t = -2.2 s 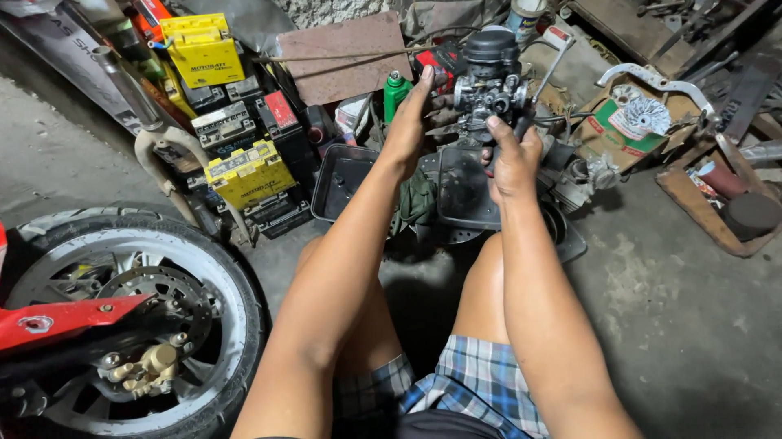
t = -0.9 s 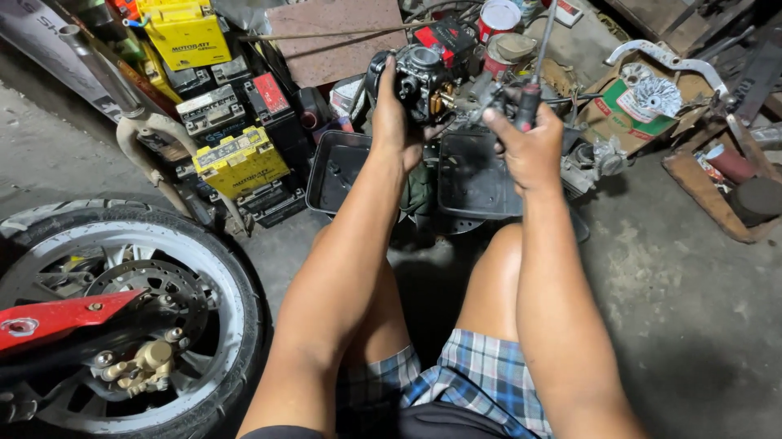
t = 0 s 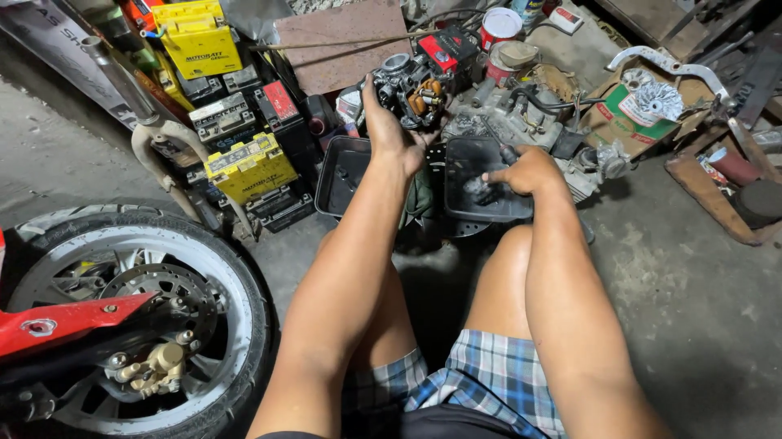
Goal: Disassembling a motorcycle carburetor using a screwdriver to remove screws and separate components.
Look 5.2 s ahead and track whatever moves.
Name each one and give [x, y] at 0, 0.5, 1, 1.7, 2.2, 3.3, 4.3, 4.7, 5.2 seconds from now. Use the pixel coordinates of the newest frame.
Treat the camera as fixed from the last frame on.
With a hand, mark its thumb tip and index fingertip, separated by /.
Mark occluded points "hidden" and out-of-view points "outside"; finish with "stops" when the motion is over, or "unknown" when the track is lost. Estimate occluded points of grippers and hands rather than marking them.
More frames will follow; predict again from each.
carburetor body: [407, 89] [407, 78] [409, 75] [400, 79] [368, 72] [373, 70] [382, 66] stops
red and black screwdriver: [503, 146] [497, 106] [488, 100] [486, 102] [467, 115] [473, 119] [488, 117] stops
left hand: [369, 75]/[416, 73] [374, 60]/[415, 53] [364, 72]/[426, 63] [357, 71]/[412, 65] [349, 54]/[366, 53] [362, 57]/[389, 53] [398, 61]/[404, 79] [394, 60]/[407, 66] [389, 57]/[407, 69]
right hand: [482, 177]/[511, 147] [488, 118]/[485, 113] [489, 111]/[482, 105] [485, 115]/[484, 94] [476, 130]/[483, 104] [492, 129]/[496, 120] [540, 98]/[528, 116] [529, 109]/[549, 98] [540, 99]/[540, 105]

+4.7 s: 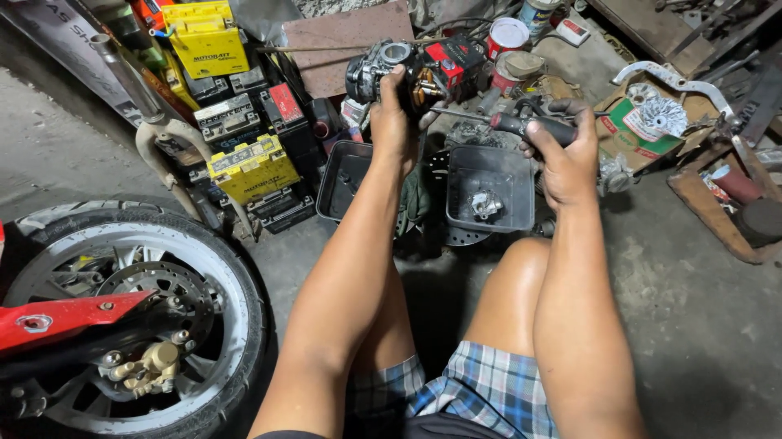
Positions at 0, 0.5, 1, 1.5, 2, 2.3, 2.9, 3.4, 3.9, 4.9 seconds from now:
carburetor body: [389, 74] [386, 73] [385, 75] [384, 89] [384, 95] [384, 97] [384, 96] [385, 95] [382, 93] [373, 92]
left hand: [402, 68]/[414, 74] [396, 65]/[414, 78] [394, 65]/[413, 74] [404, 71]/[404, 102] [400, 79]/[410, 101] [402, 84]/[408, 103] [400, 82]/[409, 101] [403, 82]/[405, 104] [400, 81]/[401, 104] [392, 83]/[400, 100]
right hand: [535, 121]/[555, 111] [546, 112]/[546, 117] [544, 115]/[548, 113] [549, 108]/[550, 113] [542, 114]/[545, 119] [542, 114]/[540, 124] [544, 115]/[539, 124] [541, 117]/[545, 117] [547, 111]/[538, 119] [539, 115]/[532, 124]

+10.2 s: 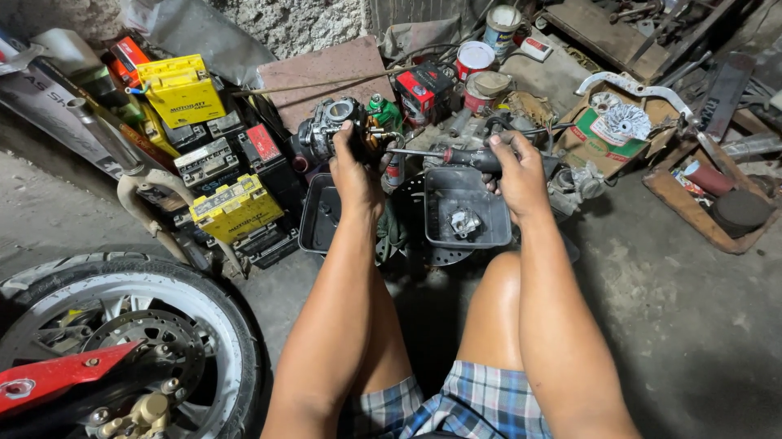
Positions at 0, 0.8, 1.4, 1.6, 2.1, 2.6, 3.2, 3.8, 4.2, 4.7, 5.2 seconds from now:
right hand: [492, 140]/[487, 144] [510, 130]/[488, 144] [485, 146]/[492, 135] [498, 136]/[487, 143] [490, 142]/[490, 141] [492, 136]/[488, 140] [487, 146]/[491, 136] [498, 135]/[487, 145] [492, 138]/[486, 144] [481, 147]/[487, 136] [487, 143]/[490, 137]

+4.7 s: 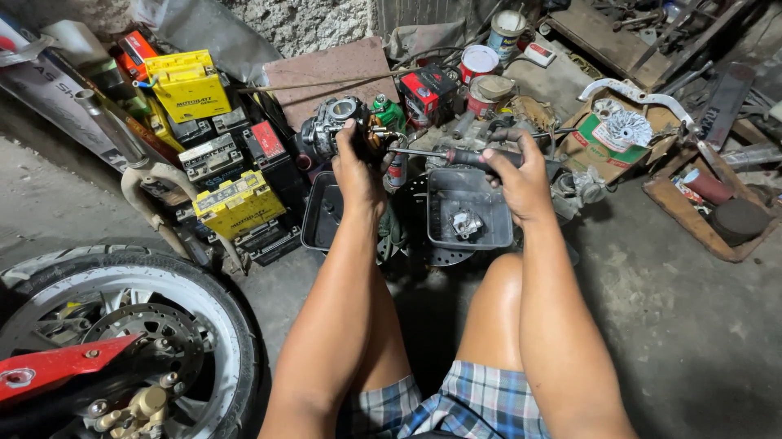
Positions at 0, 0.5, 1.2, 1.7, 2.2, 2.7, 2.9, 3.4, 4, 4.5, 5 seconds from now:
right hand: [486, 148]/[492, 137] [491, 144]/[495, 138] [486, 148]/[493, 136] [498, 138]/[489, 143] [494, 140]/[486, 141] [484, 148]/[489, 139] [494, 139]/[486, 143] [496, 138]/[487, 144] [488, 147]/[490, 137] [480, 152]/[490, 136] [498, 136]/[487, 142]

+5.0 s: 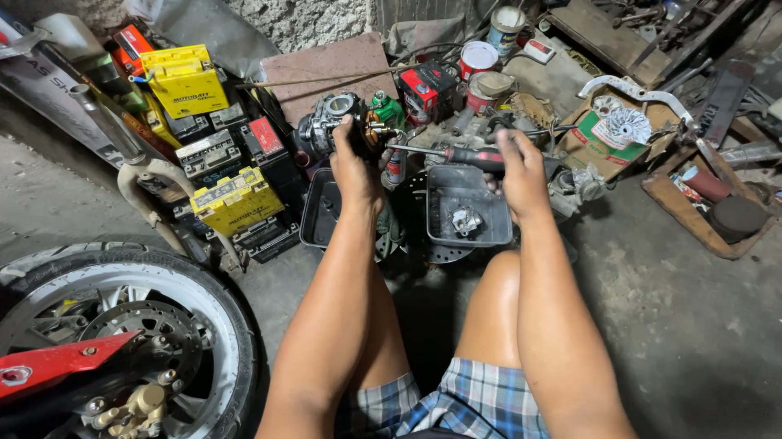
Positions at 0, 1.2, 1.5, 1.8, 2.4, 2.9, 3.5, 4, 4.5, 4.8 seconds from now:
right hand: [498, 133]/[487, 139] [496, 135]/[490, 138] [487, 143]/[490, 135] [486, 144]/[491, 135] [495, 138]/[491, 136] [492, 141]/[490, 139] [494, 138]/[487, 144] [484, 145]/[490, 135] stops

